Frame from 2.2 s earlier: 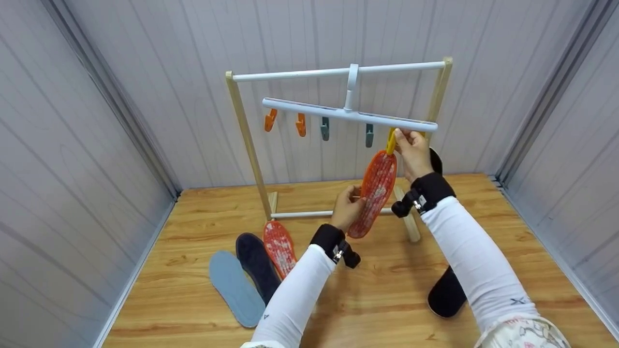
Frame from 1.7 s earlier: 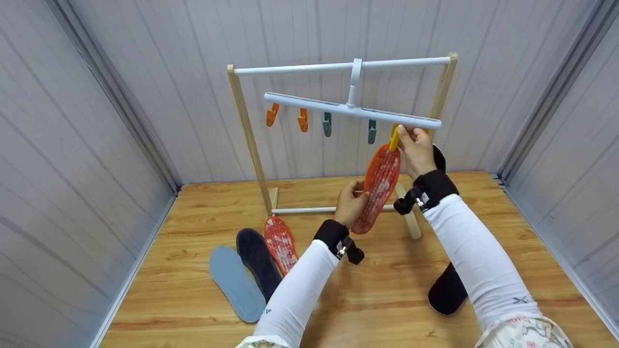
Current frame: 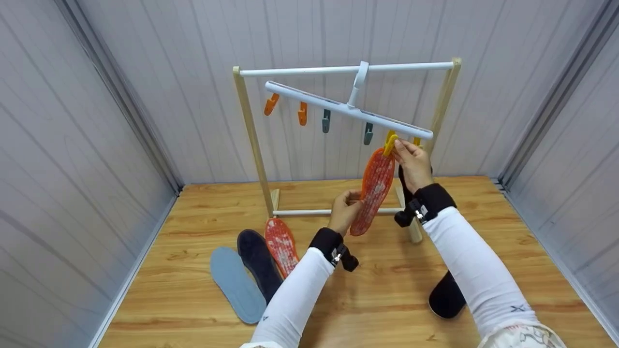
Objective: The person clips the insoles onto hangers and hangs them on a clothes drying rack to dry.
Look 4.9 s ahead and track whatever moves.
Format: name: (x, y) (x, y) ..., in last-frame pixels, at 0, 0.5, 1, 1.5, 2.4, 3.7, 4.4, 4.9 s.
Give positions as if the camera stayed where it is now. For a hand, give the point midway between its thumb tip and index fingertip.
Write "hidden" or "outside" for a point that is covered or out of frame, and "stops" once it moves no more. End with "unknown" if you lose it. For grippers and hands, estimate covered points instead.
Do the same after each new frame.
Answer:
red patterned insole: (374, 190) (383, 169) stops
black insole: (449, 293) (449, 293) (449, 293) (449, 293) (449, 293) (449, 293) (449, 293) (464, 291)
left hand: (361, 196) (360, 201) (356, 210) (358, 217) (371, 225) (412, 247) (440, 274) (453, 283)
right hand: (392, 138) (407, 142) (409, 147) (413, 152) (427, 163) (455, 190) (456, 192) (453, 187)

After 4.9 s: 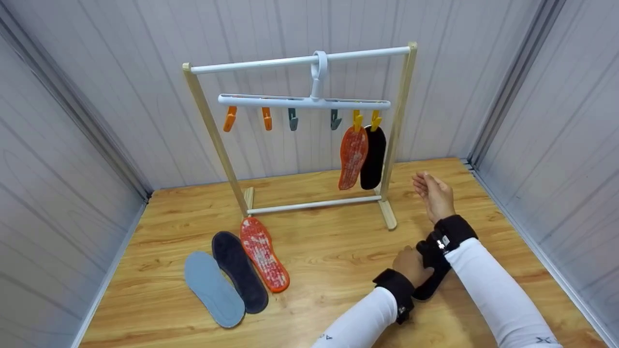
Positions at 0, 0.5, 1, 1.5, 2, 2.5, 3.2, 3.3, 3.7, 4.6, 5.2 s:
black insole: (433, 271) (428, 272) (423, 269) (394, 255) (370, 245) (348, 239) (334, 225) (331, 220) (327, 211) stops
left hand: (424, 263) (419, 265) (412, 261) (384, 253) (360, 245) (339, 241) (324, 228) (321, 225) (317, 218) stops
right hand: (419, 172) (409, 174) (405, 173) (394, 172) (382, 169) (362, 157) (346, 134) (344, 133) (340, 126) (334, 113) (335, 113)

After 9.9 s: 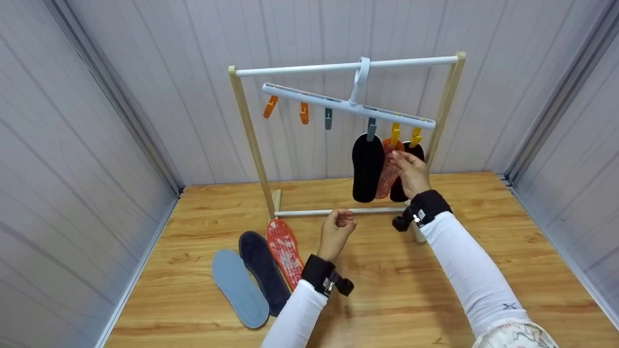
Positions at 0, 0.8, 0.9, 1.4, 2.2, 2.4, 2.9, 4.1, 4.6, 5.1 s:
red patterned insole: (284, 253) (284, 253) (284, 253) (284, 253) (284, 253) (290, 264) (288, 263) (304, 259) (322, 248) (337, 238)
left hand: (351, 216) (305, 231) (295, 232) (282, 236) (281, 237) (281, 240) (280, 244) (286, 233) (295, 208) (304, 180)
right hand: (390, 151) (370, 180) (360, 187) (322, 231) (291, 251) (289, 254) (288, 252) (307, 244) (324, 234) (338, 227)

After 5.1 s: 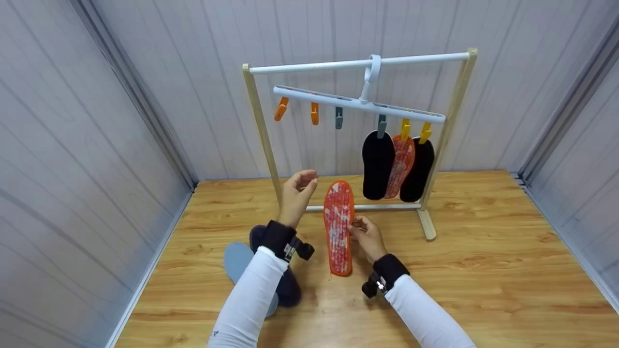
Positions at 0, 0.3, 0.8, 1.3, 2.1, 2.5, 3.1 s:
red patterned insole: (339, 228) (342, 224) (345, 226) (349, 228) (348, 217) (347, 202) (347, 190)
left hand: (313, 174) (321, 155) (329, 132) (331, 115) (337, 109) stops
right hand: (346, 222) (350, 218) (353, 221) (356, 222) (356, 211) (355, 198) (356, 186)

